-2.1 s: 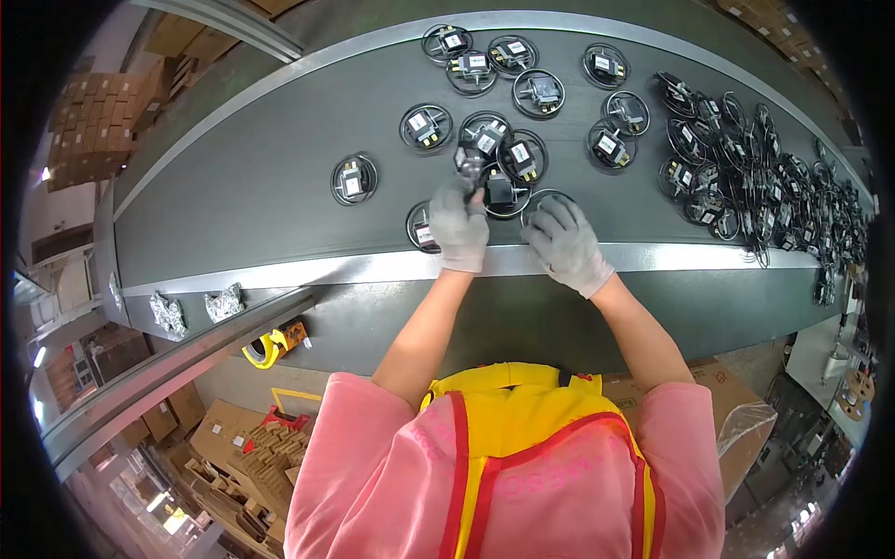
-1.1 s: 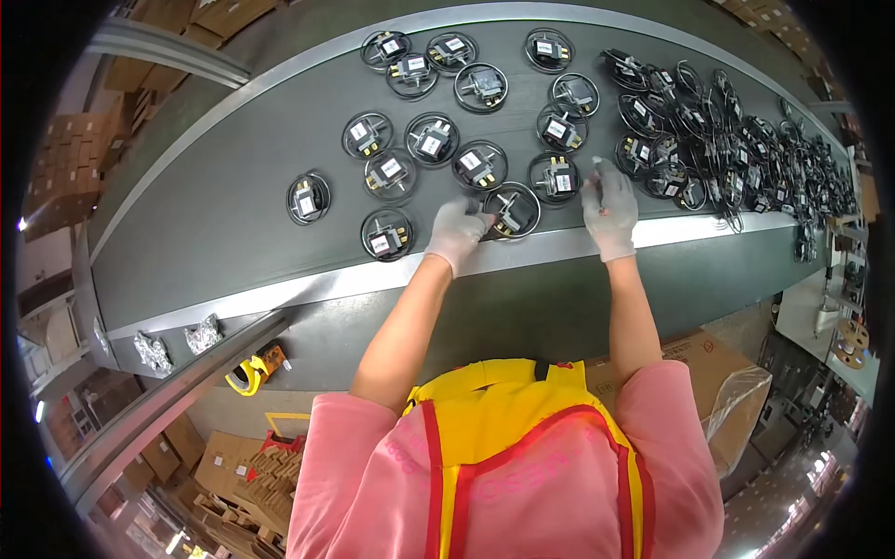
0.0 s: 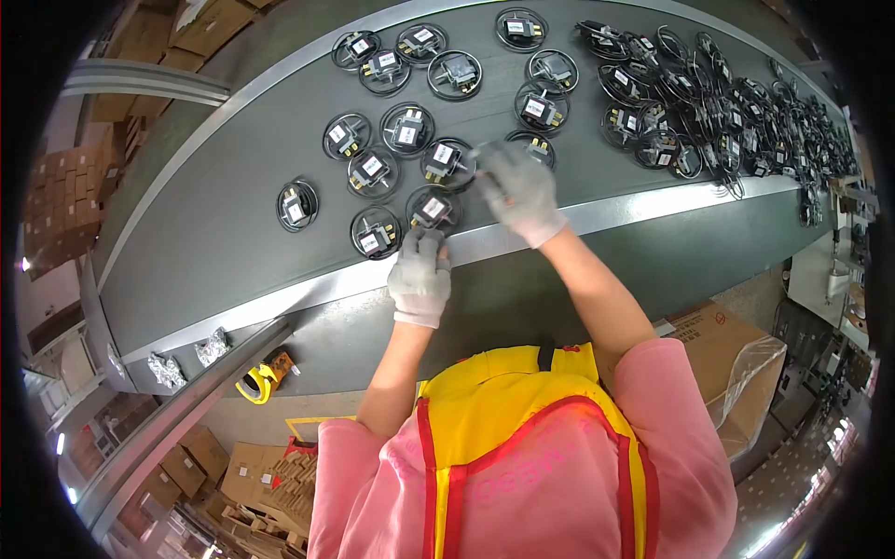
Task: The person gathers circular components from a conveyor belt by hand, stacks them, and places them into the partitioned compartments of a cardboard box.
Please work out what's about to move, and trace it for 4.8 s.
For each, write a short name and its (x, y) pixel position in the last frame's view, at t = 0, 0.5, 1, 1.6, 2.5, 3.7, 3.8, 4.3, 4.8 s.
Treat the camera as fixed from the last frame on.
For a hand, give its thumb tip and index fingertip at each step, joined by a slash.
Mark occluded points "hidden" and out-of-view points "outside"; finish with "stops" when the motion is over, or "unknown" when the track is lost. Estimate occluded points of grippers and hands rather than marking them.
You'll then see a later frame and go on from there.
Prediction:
black coiled component with white label: (530, 151) (511, 151) (516, 151) (535, 179) (524, 171) (448, 243) (388, 247) (327, 211) (350, 227)
black coiled component with white label: (540, 108) (540, 108) (540, 108) (540, 108) (540, 108) (493, 136) (445, 162) (506, 136) (514, 98)
black coiled component with white label: (432, 211) (433, 210) (433, 210) (433, 210) (433, 210) (433, 210) (433, 210) (463, 162) (479, 141)
left hand: (442, 252)/(436, 233) (528, 173)/(498, 132) (528, 170)/(491, 144) (545, 207)/(514, 167) (536, 194)/(505, 164) (455, 252)/(455, 255) (399, 258)/(401, 258) (347, 221)/(336, 218) (368, 255)/(358, 242)
right hand: (482, 169)/(481, 154) (544, 165)/(541, 150) (553, 150)/(553, 137) (547, 138)/(536, 152) (563, 125)/(561, 124) (488, 171)/(485, 157) (470, 195)/(461, 180) (502, 175)/(506, 164) (513, 129)/(509, 118)

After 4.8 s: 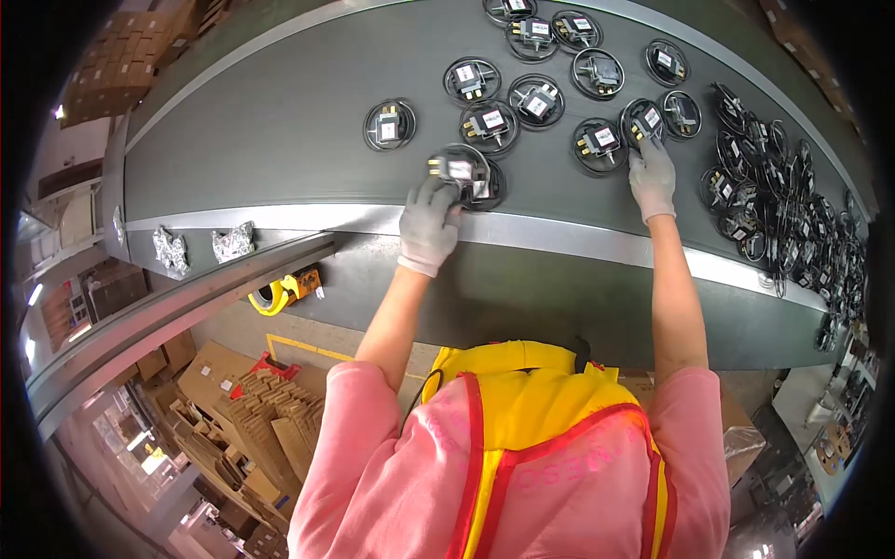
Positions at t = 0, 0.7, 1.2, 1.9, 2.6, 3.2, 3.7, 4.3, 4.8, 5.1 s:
black coiled component with white label: (459, 170) (476, 176) (466, 202) (424, 163) (425, 145) (358, 133) (400, 129) (400, 100) (461, 55) (428, 54)
black coiled component with white label: (643, 122) (593, 145) (600, 119) (606, 142) (627, 166) (562, 75) (540, 117) (550, 21) (539, 31) (561, 59)
black coiled component with white label: (598, 144) (570, 144) hidden hidden hidden hidden hidden hidden hidden hidden
black coiled component with white label: (389, 124) (389, 124) (389, 124) (389, 124) (389, 124) (389, 124) (423, 121) hidden hidden hidden
black coiled component with white label: (471, 80) (471, 80) (471, 80) (471, 80) (471, 80) (471, 80) (471, 80) (471, 80) (460, 51) hidden
black coiled component with white label: (536, 101) (536, 101) (536, 101) (536, 101) (536, 101) (528, 124) (517, 123) hidden hidden hidden
left hand: (455, 206)/(452, 189) (482, 206)/(477, 200) (446, 208)/(453, 209) (445, 175)/(440, 168) (433, 164)/(430, 158) (369, 146)/(365, 143) (424, 158)/(412, 145) (427, 127)/(411, 117) (494, 91)/(470, 69) (451, 89)/(435, 80)
right hand: (634, 148)/(633, 137) (593, 173)/(596, 165) (606, 126)/(597, 128) (610, 166)/(617, 151) (612, 194)/(622, 181) (554, 96)/(567, 91) (549, 152)/(548, 135) (527, 51)/(543, 41) (537, 57)/(522, 40) (552, 92)/(557, 83)

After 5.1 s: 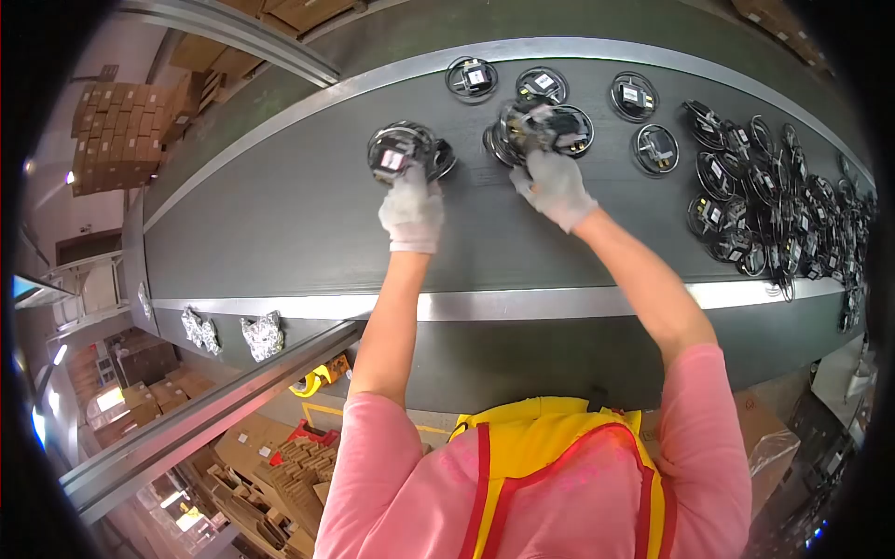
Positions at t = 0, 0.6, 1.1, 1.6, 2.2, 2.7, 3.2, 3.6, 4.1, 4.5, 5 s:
black coiled component with white label: (406, 152) (619, 339) (692, 541) (671, 493) (687, 484) (685, 468) (682, 450) (695, 477) (686, 457) stops
black coiled component with white label: (529, 131) (722, 402) (713, 553) (668, 529) (665, 522) (660, 522) (662, 512) (662, 514) (659, 510) (670, 505) (662, 512)
left hand: (432, 183)/(417, 177) (609, 359)/(612, 332) (671, 554)/(699, 533) (667, 499)/(678, 486) (677, 495)/(684, 483) (680, 474)/(679, 466) (676, 455)/(673, 447) (683, 488)/(691, 474) (683, 465)/(683, 441) (683, 474)/(683, 457) (688, 462)/(694, 445)
right hand: (525, 167)/(529, 156) (702, 421)/(724, 398) (710, 553)/(714, 551) (668, 526)/(667, 524) (661, 529)/(660, 524) (653, 530)/(659, 532) (656, 525)/(658, 523) (658, 520)/(665, 519) (656, 519)/(650, 520) (659, 513)/(673, 508) (657, 520)/(652, 521)

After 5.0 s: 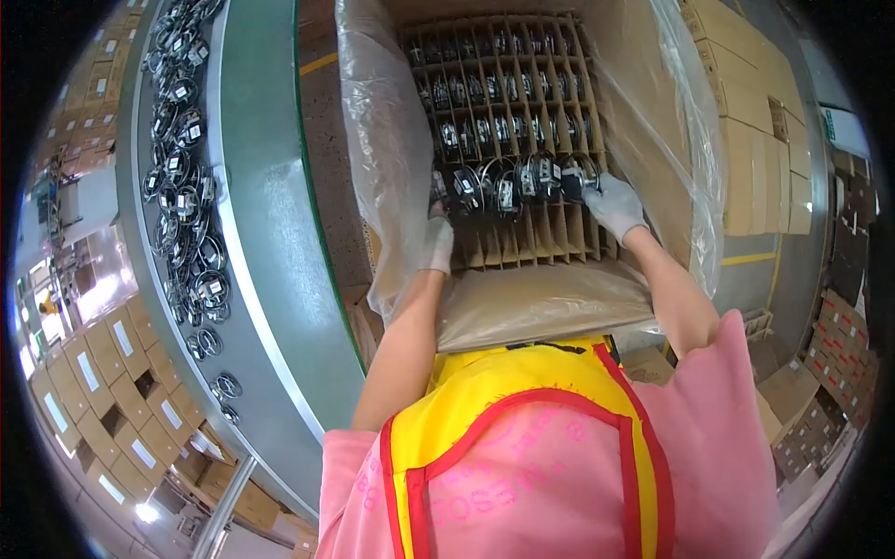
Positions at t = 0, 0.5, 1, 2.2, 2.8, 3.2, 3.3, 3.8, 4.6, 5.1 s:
left hand: (436, 202)/(417, 192) (441, 196)/(421, 192) (447, 204)/(429, 193) (447, 216)/(445, 203) (430, 212)/(420, 197) (428, 207)/(421, 199) (439, 208)/(435, 206) (444, 210)/(436, 207) (463, 210)/(453, 196) (466, 216)/(464, 208)
right hand: (589, 189)/(599, 190) (570, 188)/(574, 190) (538, 200)/(549, 155) (541, 206)/(553, 207) (531, 190)/(529, 170) (526, 202)/(531, 180) (526, 205)/(533, 182) (479, 186)/(495, 175) (515, 187)/(519, 187) (504, 190)/(517, 191)

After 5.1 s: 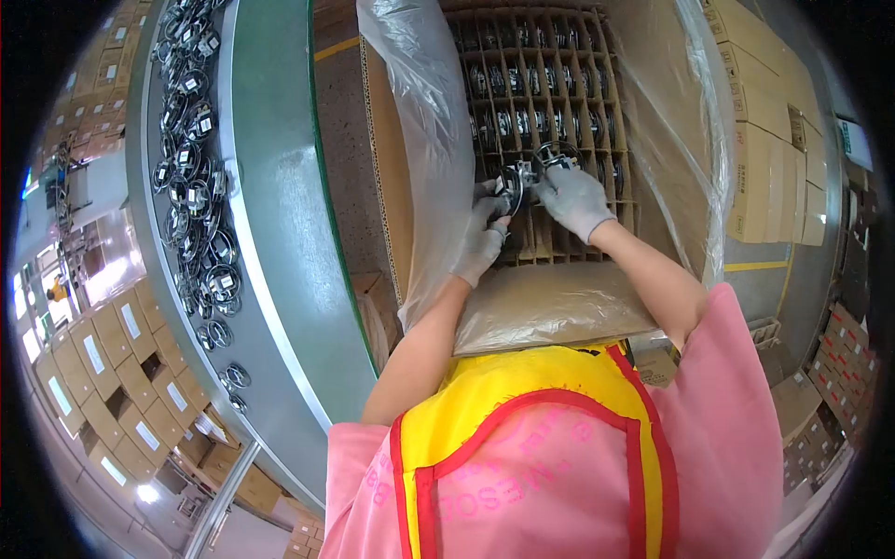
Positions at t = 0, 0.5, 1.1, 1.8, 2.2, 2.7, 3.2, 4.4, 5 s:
left hand: (497, 211)/(495, 202) (474, 203)/(463, 192) (473, 209)/(457, 187) (498, 208)/(488, 188) (493, 212)/(489, 180) (496, 208)/(484, 188) (483, 207)/(473, 193) outside/(324, 501) (335, 546)/(325, 489)
right hand: (540, 187)/(552, 189) (551, 170)/(549, 148) (553, 166)/(564, 165) (513, 183)/(529, 161) (507, 181)/(517, 157) (501, 172)/(502, 159) (524, 171)/(538, 147) (498, 181)/(491, 167) (490, 170)/(493, 162)

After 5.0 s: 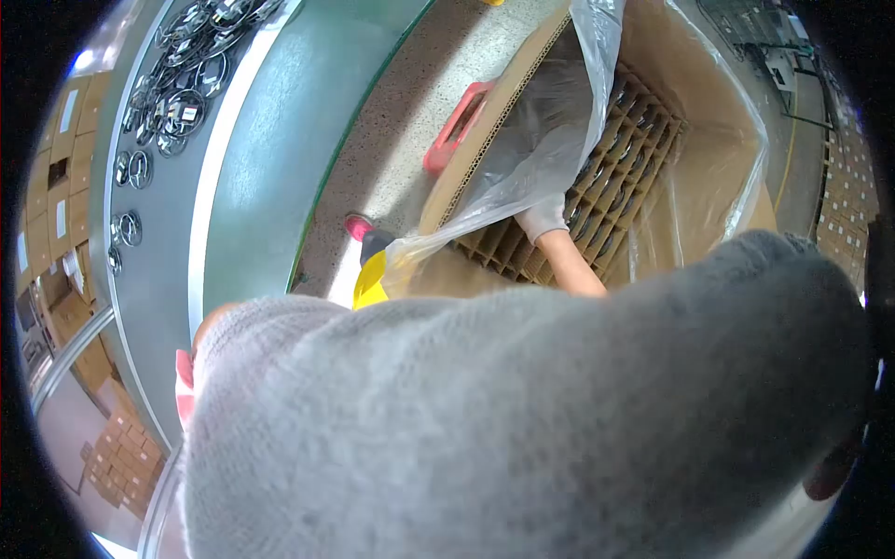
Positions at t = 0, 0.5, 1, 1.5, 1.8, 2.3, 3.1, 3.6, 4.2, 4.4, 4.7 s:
black coiled component with white label: hidden hidden hidden hidden hidden hidden (155, 136) (167, 132) (138, 224) (148, 210) (150, 167)
left hand: outside/(659, 515) outside/(638, 513) outside/(619, 499) (419, 551)/(507, 432) (287, 212)/(294, 165) (247, 259)/(236, 242) (172, 227)/(157, 217) (176, 159)/(152, 141) (161, 299)/(152, 292) (152, 283)/(142, 284) (169, 252)/(141, 251)
right hand: (519, 182)/(523, 176) (517, 177)/(521, 172) (514, 175)/(519, 172) (537, 169)/(538, 169) (717, 186)/(703, 175) unknown

